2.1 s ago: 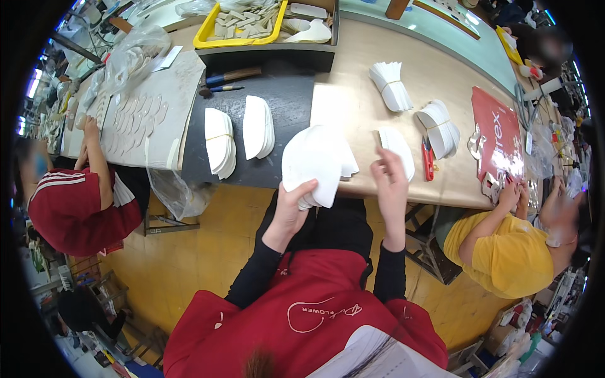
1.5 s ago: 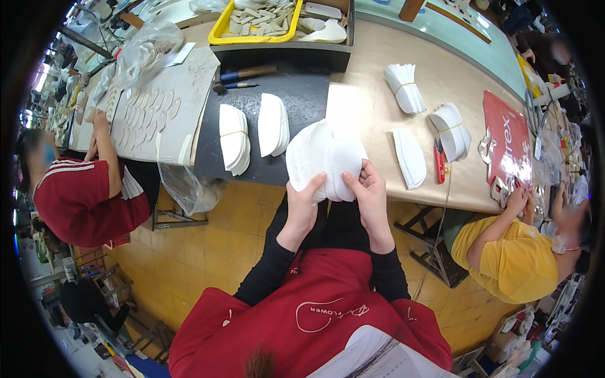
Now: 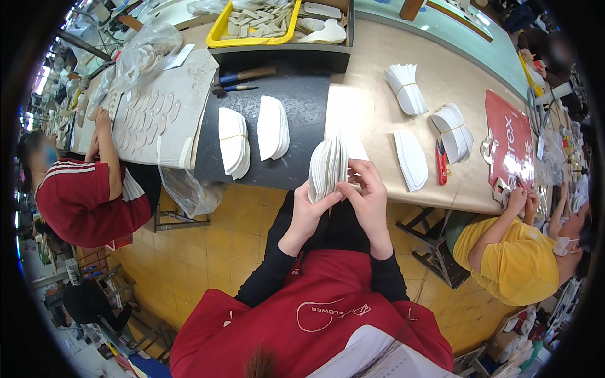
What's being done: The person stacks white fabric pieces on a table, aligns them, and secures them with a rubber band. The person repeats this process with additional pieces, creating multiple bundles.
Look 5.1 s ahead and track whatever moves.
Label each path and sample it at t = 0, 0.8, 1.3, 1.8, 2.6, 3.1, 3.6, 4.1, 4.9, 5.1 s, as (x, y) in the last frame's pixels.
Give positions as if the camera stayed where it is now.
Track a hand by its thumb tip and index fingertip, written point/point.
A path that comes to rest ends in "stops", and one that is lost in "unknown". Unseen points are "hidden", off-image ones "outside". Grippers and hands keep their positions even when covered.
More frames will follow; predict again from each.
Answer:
stack of white fabric pieces: (328, 166) (331, 173) (333, 171) (326, 167) (298, 165) (322, 166) (324, 167) (314, 169) (346, 174) (346, 160)
left hand: (339, 191)/(337, 176) (334, 183)/(334, 171) (330, 181)/(331, 167) (322, 176)/(321, 164) (301, 172)/(300, 160) (317, 176)/(326, 163) (327, 179)/(330, 169) (308, 169)/(318, 154) (345, 207)/(348, 201) (287, 147)/(276, 130)
right hand: (338, 184)/(347, 160) (420, 160)/(429, 147) (351, 178)/(350, 165) (347, 175)/(345, 164) (360, 155)/(368, 139) (324, 188)/(342, 153) (335, 193)/(344, 159) (391, 169)/(394, 154) (352, 170)/(354, 155) (354, 158)/(364, 137)

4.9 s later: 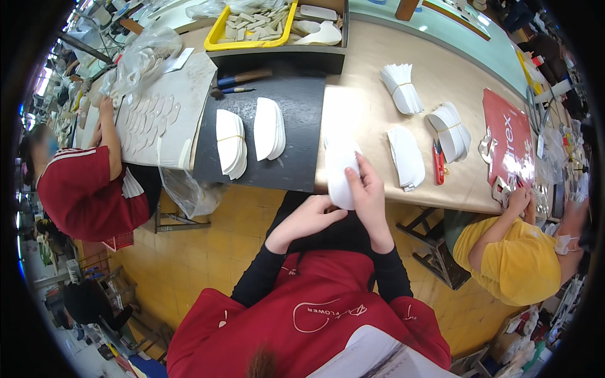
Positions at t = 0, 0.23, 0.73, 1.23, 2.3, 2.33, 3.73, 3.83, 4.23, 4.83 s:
stack of white fabric pieces: (342, 174) (342, 160) hidden hidden hidden hidden hidden hidden hidden hidden
stack of white fabric pieces: (269, 129) (269, 129) (280, 124) (316, 164) (332, 176) (332, 176) (333, 178) (332, 178) (328, 176) (295, 169)
left hand: (341, 207)/(344, 201) (282, 148)/(272, 131) (288, 137)/(266, 122) (331, 181)/(333, 162) (331, 182)/(338, 169) (331, 182)/(337, 168) (335, 188)/(338, 170) (336, 189)/(334, 167) (329, 185)/(324, 163) (299, 176)/(301, 161)
right hand: (347, 170)/(350, 155) (351, 158)/(360, 137) (356, 188)/(357, 172) (332, 195)/(336, 173) (352, 193)/(353, 180) (352, 192)/(353, 179) (347, 186)/(352, 173) (349, 185)/(352, 174) (352, 183)/(352, 173) (348, 168)/(363, 141)

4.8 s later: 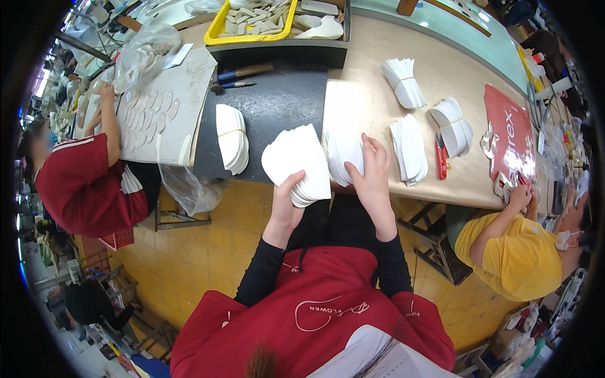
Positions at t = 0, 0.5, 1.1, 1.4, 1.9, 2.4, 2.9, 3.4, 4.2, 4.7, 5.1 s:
stack of white fabric pieces: (298, 163) (321, 170) (320, 170) (323, 171) (315, 174) (324, 175) (324, 173) (303, 166) (318, 170) stops
left hand: (301, 171)/(303, 156) (316, 176)/(323, 159) (326, 177)/(323, 157) (330, 177)/(326, 158) (322, 182)/(330, 159) (332, 179)/(329, 157) (331, 181)/(318, 155) (306, 169)/(307, 150) (308, 167)/(322, 156) (328, 178)/(322, 158) (326, 175)/(329, 156)
right hand: (351, 163)/(366, 135) (348, 175)/(350, 162) (329, 191)/(346, 155) (343, 185)/(353, 156) (399, 162)/(404, 146) (399, 162)/(405, 145) (349, 178)/(349, 168) (357, 154)/(369, 132) (324, 191)/(340, 154) (349, 182)/(349, 161) (409, 157)/(404, 147)

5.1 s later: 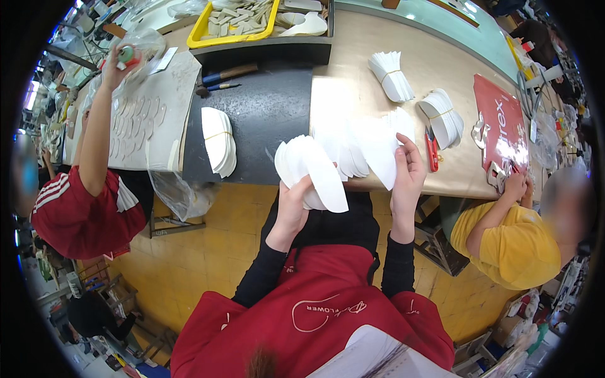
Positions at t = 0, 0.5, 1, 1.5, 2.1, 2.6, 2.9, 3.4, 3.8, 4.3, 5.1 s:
stack of white fabric pieces: (309, 172) (313, 165) (303, 167) (319, 170) (314, 172) (294, 169) (287, 169) (373, 153) hidden hidden hidden
left hand: (315, 174)/(317, 154) (321, 170)/(321, 157) (311, 168)/(313, 152) (325, 172)/(315, 150) (321, 173)/(308, 150) (292, 159)/(306, 151) (280, 158)/(298, 150) (338, 174)/(337, 152) (323, 159)/(308, 139) (334, 162)/(317, 143) (331, 164)/(320, 141)
right hand: (399, 151)/(394, 141) (337, 180)/(342, 163) (414, 149)/(427, 134) (341, 182)/(349, 156) (336, 178)/(337, 172) (364, 163)/(366, 147) (346, 151)/(359, 127) (375, 161)/(394, 131) (399, 144)/(410, 124) (343, 158)/(348, 139) (333, 158)/(347, 133)

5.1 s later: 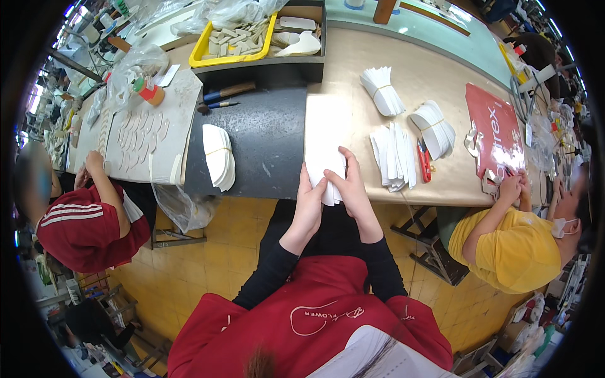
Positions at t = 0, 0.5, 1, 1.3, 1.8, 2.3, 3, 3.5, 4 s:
bundle of white fabric pieces: (325, 169) (323, 166) (336, 166) (351, 155) (345, 153) (341, 166) (342, 174) (344, 177) (339, 179)
left hand: (325, 178)/(315, 156) (322, 177)/(317, 157) (339, 182)/(321, 152) (330, 175)/(339, 141) (328, 173)/(335, 135) (324, 174)/(338, 139) (340, 187)/(349, 155) (338, 188)/(352, 158) (333, 189)/(344, 163)
right hand: (327, 172)/(342, 148) (323, 173)/(332, 151) (339, 176)/(350, 148) (360, 169)/(388, 137) (343, 179)/(362, 137) (342, 183)/(351, 145) (355, 192)/(358, 163) (357, 192)/(365, 158) (353, 193)/(358, 161)

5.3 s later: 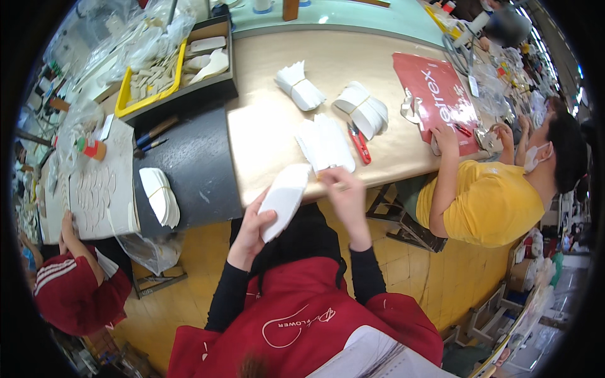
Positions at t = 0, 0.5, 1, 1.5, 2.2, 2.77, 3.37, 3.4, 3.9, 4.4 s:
bundle of white fabric pieces: (285, 199) (287, 211) (282, 203) (288, 211) (291, 208) (254, 196) (265, 205) (256, 202) (195, 171) (195, 171)
tan rubber band: hidden hidden hidden hidden (330, 202) (251, 202) (265, 202) (256, 196) (193, 161) (193, 161)
left hand: (272, 212)/(279, 186) (271, 220)/(287, 199) (258, 209)/(281, 199) (251, 209)/(292, 202) (277, 212)/(288, 200) (228, 201)/(252, 185) (259, 207)/(249, 193) (248, 200)/(238, 188) (242, 185)/(237, 168) (322, 166)/(311, 156)
right hand: (329, 180)/(327, 171) (302, 199)/(302, 194) (320, 190)/(316, 204) (347, 181)/(342, 156) (315, 231)/(314, 173) (346, 182)/(311, 157) (304, 203)/(309, 187) (311, 196)/(315, 182) (343, 147)/(341, 140) (329, 150)/(342, 139)

